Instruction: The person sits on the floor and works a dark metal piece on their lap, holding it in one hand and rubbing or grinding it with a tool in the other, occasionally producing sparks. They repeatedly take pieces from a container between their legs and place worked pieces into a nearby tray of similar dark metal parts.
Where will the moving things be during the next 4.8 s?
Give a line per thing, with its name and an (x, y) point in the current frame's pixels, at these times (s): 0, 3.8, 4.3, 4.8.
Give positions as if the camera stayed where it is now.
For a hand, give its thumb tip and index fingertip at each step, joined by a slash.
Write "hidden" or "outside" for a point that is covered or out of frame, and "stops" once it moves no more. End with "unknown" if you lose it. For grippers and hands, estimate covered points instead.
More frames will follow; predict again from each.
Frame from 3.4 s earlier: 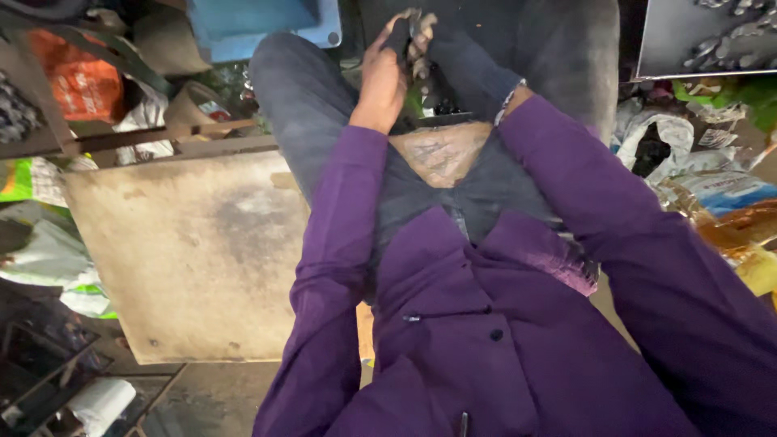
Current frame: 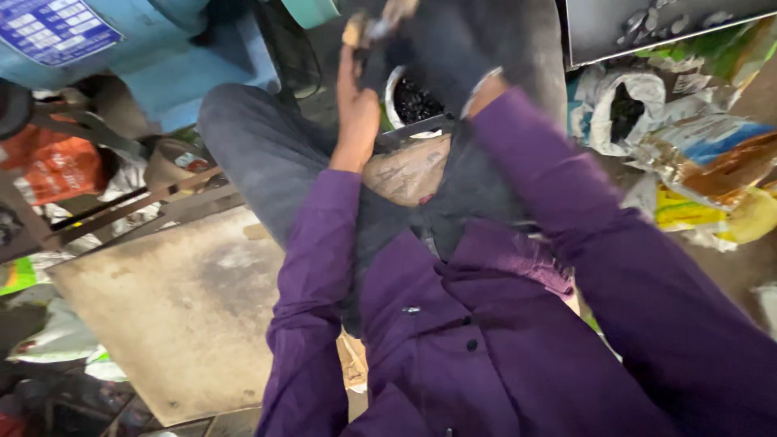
left hand: (373, 73)/(355, 41) (384, 117)/(383, 75) (384, 107)/(388, 64) (390, 65)/(389, 38)

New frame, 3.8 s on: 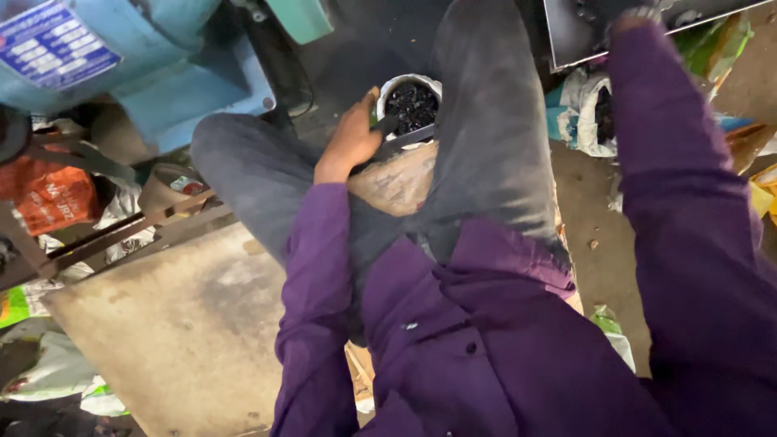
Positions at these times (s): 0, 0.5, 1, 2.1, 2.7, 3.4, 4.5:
small shiny metal piece: hidden hidden hidden (345, 54) (362, 35) hidden hidden
left hand: (376, 130)/(373, 91) (375, 121)/(377, 80) (380, 80)/(377, 55) (343, 75)/(344, 57) (364, 77)/(352, 35) (362, 76)/(351, 41) (364, 93)/(359, 58)

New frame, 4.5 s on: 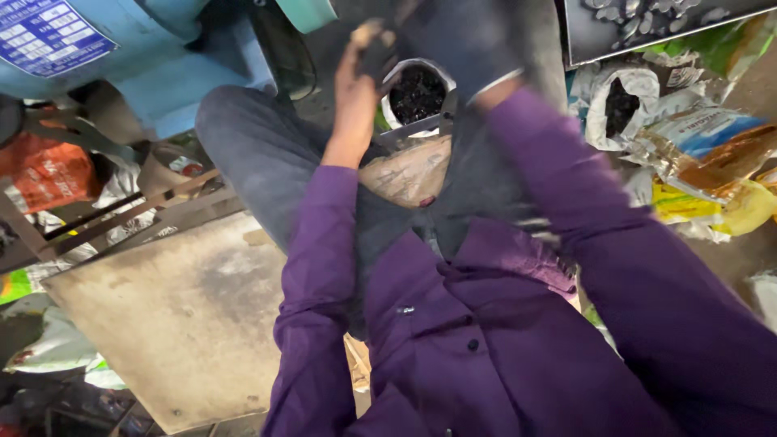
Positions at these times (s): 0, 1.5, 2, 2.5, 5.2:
left hand: (369, 78)/(366, 40) (373, 56)/(373, 28) (348, 59)/(348, 35) (363, 63)/(356, 30) (352, 63)/(351, 32)

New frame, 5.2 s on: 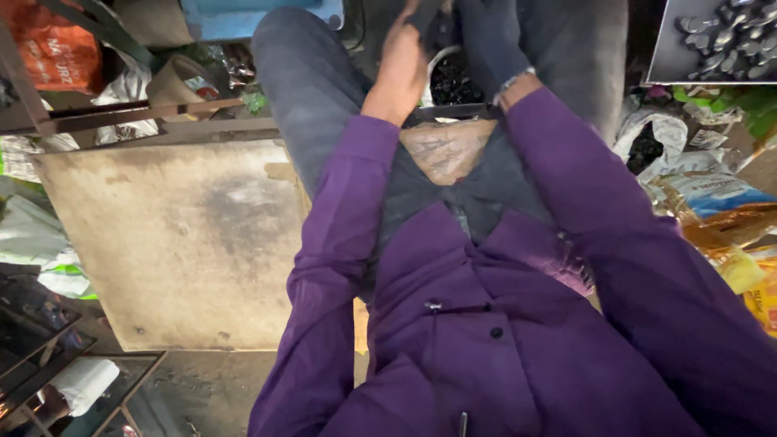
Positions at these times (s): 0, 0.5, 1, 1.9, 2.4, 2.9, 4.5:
small shiny metal piece: hidden hidden hidden hidden (428, 10) outside hidden
left hand: (421, 22)/outside (422, 15)/outside (431, 24)/outside (474, 135)/(499, 67) (411, 20)/outside outside (443, 22)/outside
right hand: outside/(466, 2) (439, 22)/(458, 17) (475, 12)/(473, 4) unknown

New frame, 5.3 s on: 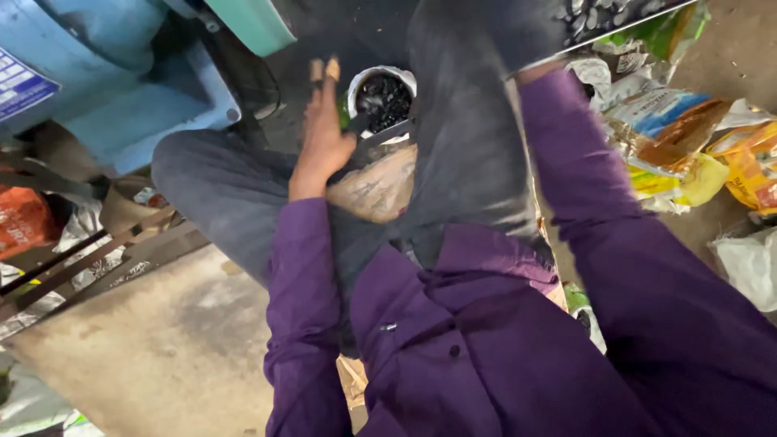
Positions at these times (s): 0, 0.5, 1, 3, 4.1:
small shiny metal piece: hidden (352, 11) (297, 64) (322, 51) hidden
left hand: (342, 130)/(328, 73) (335, 99)/(317, 52) (293, 71)/(296, 52) (322, 78)/(304, 41) (345, 95)/(323, 56)

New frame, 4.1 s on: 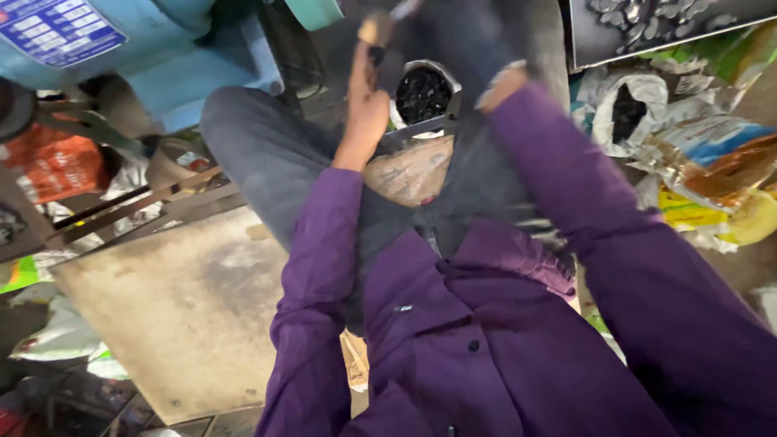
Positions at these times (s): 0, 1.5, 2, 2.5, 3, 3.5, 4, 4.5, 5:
small shiny metal piece: (404, 8) hidden hidden (368, 44) (360, 43) hidden hidden hidden hidden
left hand: (387, 83)/(371, 42) (384, 65)/(388, 38) (357, 69)/(352, 42) (371, 74)/(360, 37) (360, 83)/(358, 43) (431, 138)/(448, 94) (387, 91)/(381, 43) (355, 60)/(346, 32) (359, 70)/(348, 38)

